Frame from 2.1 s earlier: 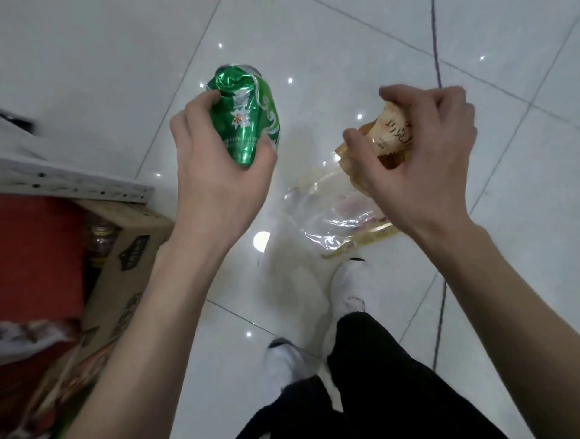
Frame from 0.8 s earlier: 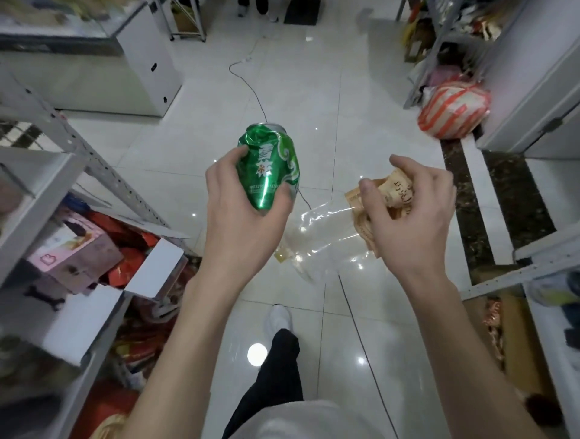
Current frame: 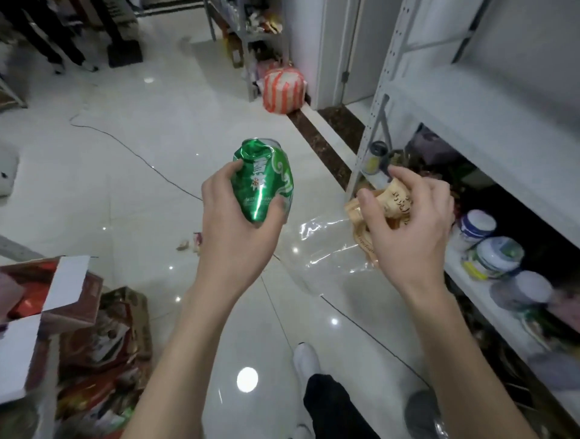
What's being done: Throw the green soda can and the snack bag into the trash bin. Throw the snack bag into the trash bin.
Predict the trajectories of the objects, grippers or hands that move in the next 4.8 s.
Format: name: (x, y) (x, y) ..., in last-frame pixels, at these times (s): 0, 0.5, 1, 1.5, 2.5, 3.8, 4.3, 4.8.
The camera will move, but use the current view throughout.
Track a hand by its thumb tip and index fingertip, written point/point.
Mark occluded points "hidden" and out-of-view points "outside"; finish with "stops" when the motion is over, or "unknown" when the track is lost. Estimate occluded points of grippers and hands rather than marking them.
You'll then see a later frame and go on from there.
crushed green soda can: (262, 178) (494, 279) outside outside (474, 434) (474, 434) (474, 434) hidden
clear and tan snack bag: (349, 234) outside outside outside outside outside outside hidden
left hand: (280, 195)/(243, 157) outside/(559, 289) outside outside (499, 435)/(493, 412) unknown
right hand: (366, 191)/(388, 170) outside outside outside outside unknown

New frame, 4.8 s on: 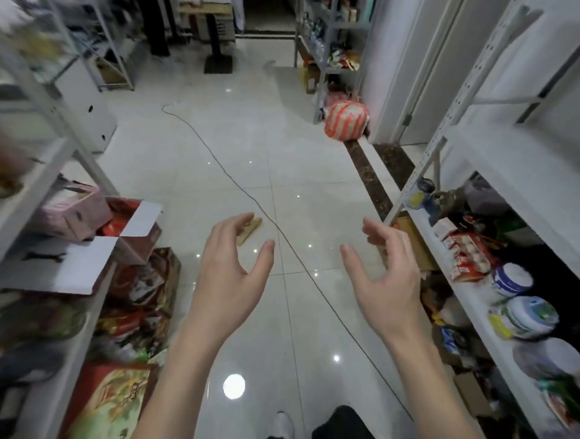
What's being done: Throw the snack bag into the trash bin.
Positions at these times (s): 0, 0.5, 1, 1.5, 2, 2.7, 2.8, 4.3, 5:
small pale yellow snack packet: (224, 229) (224, 229) (224, 229) (224, 229) (224, 229) (224, 229) (224, 229) (213, 200) (190, 85)
red and cream snack packet: (239, 227) (239, 227) (239, 227) (239, 227) (239, 227) (239, 227) (239, 227) (232, 196) (214, 87)
left hand: (269, 242)/(254, 214) (255, 159)/(241, 146) (226, 133)/(214, 128) (195, 114)/(189, 113) (207, 157)/(201, 156) (220, 220)/(216, 218) (223, 223)/(218, 222) (216, 202)/(209, 198) (196, 87)/(181, 79)
right hand: (346, 248)/(361, 220) (302, 155)/(308, 143) (265, 138)/(267, 128) (227, 118)/(230, 114) (230, 163)/(231, 158) (234, 215)/(234, 210) (235, 218)/(235, 213) (226, 198)/(231, 191) (204, 84)/(215, 79)

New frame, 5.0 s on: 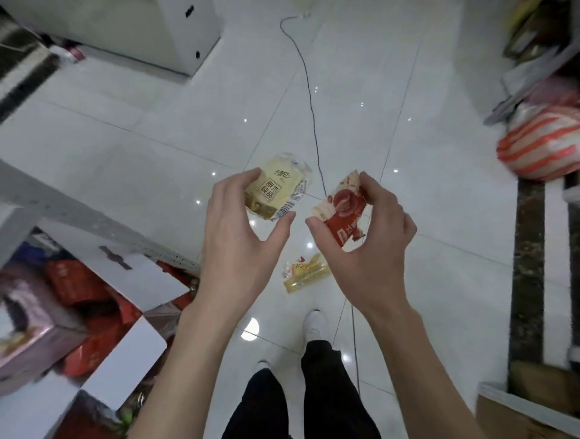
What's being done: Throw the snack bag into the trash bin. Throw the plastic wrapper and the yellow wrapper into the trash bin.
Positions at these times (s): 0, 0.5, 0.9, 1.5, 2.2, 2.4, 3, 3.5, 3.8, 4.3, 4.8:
small pale yellow snack packet: (277, 186) outside hidden hidden hidden hidden outside outside outside hidden hidden
red and cream snack packet: (342, 210) outside hidden hidden hidden hidden outside outside outside hidden hidden
left hand: (290, 213)/(259, 172) outside/(275, 410) unknown
right hand: (313, 220)/(357, 180) outside unknown

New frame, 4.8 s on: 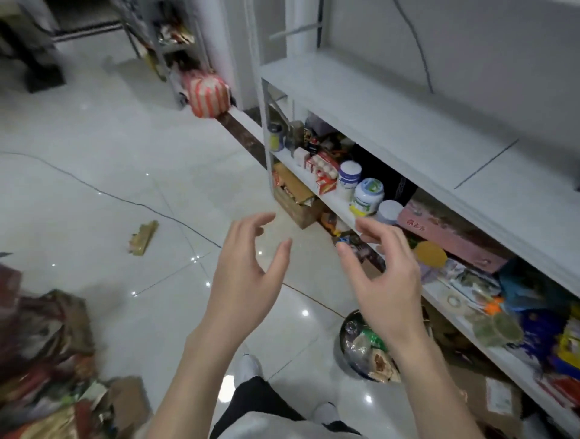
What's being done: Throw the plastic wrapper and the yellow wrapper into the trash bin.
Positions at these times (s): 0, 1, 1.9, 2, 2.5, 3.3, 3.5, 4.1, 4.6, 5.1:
left hand: (289, 239)/(279, 216) (22, 176)/(11, 168) outside outside outside (92, 212)/(87, 212) (108, 231)/(104, 231) (130, 247)/(124, 244) (129, 245)/(124, 244) (125, 241)/(124, 238)
right hand: (342, 247)/(354, 221) (70, 162)/(78, 148) (47, 128)/(50, 123) (36, 125)/(39, 120) (37, 132)/(41, 127) (119, 204)/(120, 200) (129, 221)/(128, 217) (137, 241)/(135, 236) (142, 246)/(137, 239) (139, 236)/(142, 235)

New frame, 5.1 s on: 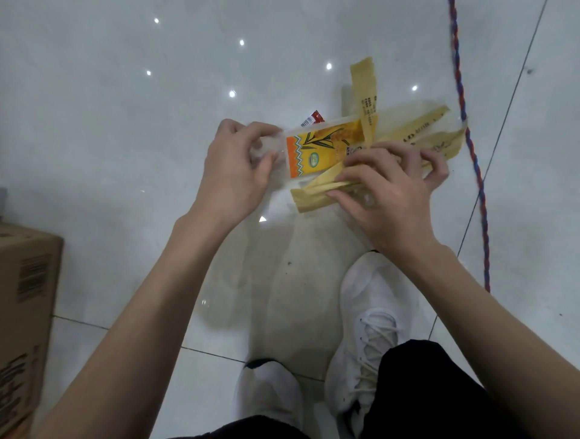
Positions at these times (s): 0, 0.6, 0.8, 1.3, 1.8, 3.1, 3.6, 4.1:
clear plastic wrapper with yellow-orange label: (319, 148) (300, 79) hidden hidden hidden hidden hidden hidden
long mustard-yellow wrapper: (381, 163) (443, 93) hidden hidden hidden hidden hidden hidden
left hand: (274, 152)/(279, 131) (225, 77)/(229, 23) unknown
right hand: (332, 180)/(345, 176) (536, 69)/(518, 97) unknown

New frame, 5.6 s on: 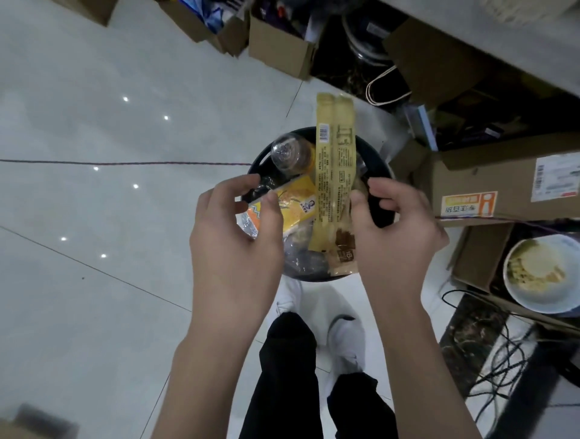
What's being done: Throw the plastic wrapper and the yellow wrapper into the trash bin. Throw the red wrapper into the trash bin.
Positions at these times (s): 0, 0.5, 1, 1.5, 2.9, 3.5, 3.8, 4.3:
long mustard-yellow wrapper: (333, 174) (367, 203) (367, 203) hidden hidden hidden hidden hidden

